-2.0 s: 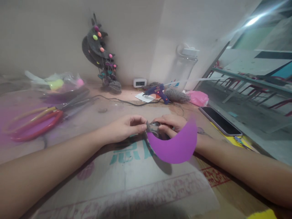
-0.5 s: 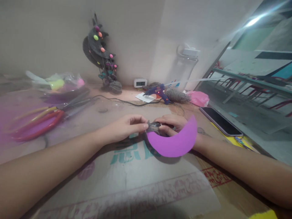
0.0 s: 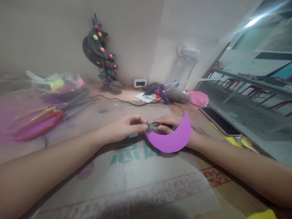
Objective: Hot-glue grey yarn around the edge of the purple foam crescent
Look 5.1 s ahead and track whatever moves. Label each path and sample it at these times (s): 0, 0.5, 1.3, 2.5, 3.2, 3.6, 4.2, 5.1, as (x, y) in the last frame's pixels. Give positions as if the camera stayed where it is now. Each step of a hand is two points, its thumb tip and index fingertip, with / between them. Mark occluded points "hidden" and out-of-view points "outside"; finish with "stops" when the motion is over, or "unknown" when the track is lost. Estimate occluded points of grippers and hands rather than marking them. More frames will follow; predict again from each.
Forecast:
purple foam crescent: (173, 142) (176, 144) (173, 145) (178, 150) (178, 149) (177, 146) stops

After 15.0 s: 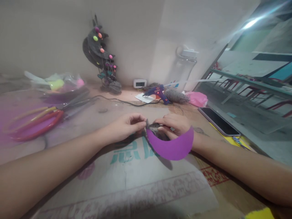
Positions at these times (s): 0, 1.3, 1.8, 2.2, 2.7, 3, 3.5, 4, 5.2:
purple foam crescent: (175, 149) (172, 142) (172, 140) (169, 133) (157, 139) (155, 138) (154, 143) stops
small thread snips: (159, 125) (158, 125) (162, 115) (159, 119) (169, 112) (167, 115) (153, 110) (149, 111) (149, 111)
blue hot glue gun: (157, 92) (157, 92) (157, 92) (157, 92) (157, 92) (157, 92) (157, 92) (158, 93) (178, 117)
grey yarn strand: hidden hidden hidden hidden (152, 118) (151, 120) (151, 132) stops
left hand: (148, 124)/(146, 127) (149, 123)/(145, 127) (148, 122)/(145, 124) (141, 113)/(144, 115) (138, 117)/(145, 110) (142, 113)/(140, 122) (144, 117)/(140, 127) stops
right hand: (159, 128)/(155, 125) (158, 127)/(154, 126) (160, 121)/(157, 116) (155, 122)/(154, 128) (158, 119)/(162, 124) (156, 119)/(157, 122) (156, 110)/(151, 105) (165, 97)/(166, 91) (172, 123)/(169, 123)

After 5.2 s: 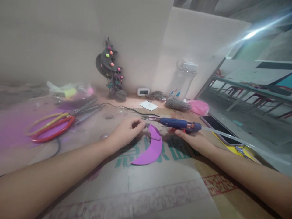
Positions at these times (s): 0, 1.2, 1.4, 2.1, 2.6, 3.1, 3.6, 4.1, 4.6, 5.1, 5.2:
blue hot glue gun: (179, 125) (175, 130) (175, 130) (175, 130) (176, 130) (175, 131) (175, 131) (175, 130) stops
right hand: (173, 131)/(170, 130) (170, 135)/(171, 136) (170, 135)/(171, 136) (170, 135)/(172, 136) (171, 135)/(171, 134) (170, 136)/(170, 134) (170, 136)/(169, 134) (170, 135)/(170, 134) (170, 134)/(169, 131) stops

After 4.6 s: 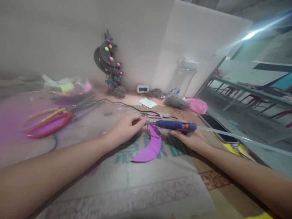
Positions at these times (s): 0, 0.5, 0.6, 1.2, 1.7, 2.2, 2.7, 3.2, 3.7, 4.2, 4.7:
blue hot glue gun: (175, 126) (175, 125) (175, 125) (175, 124) (180, 104) (158, 96) stops
grey yarn strand: (152, 136) (152, 136) (152, 136) (154, 136) (154, 137) (154, 137) (154, 136) (154, 131) (153, 134) (156, 132) (155, 130)
right hand: (169, 131)/(168, 129) (169, 130)/(168, 129) (169, 130)/(168, 128) (169, 128)/(167, 124) (175, 107)/(171, 111) (156, 100)/(157, 101) (166, 109)/(168, 110) (164, 139)/(162, 133) (159, 134)/(158, 136) (164, 119)/(159, 112) (160, 129)/(158, 127)

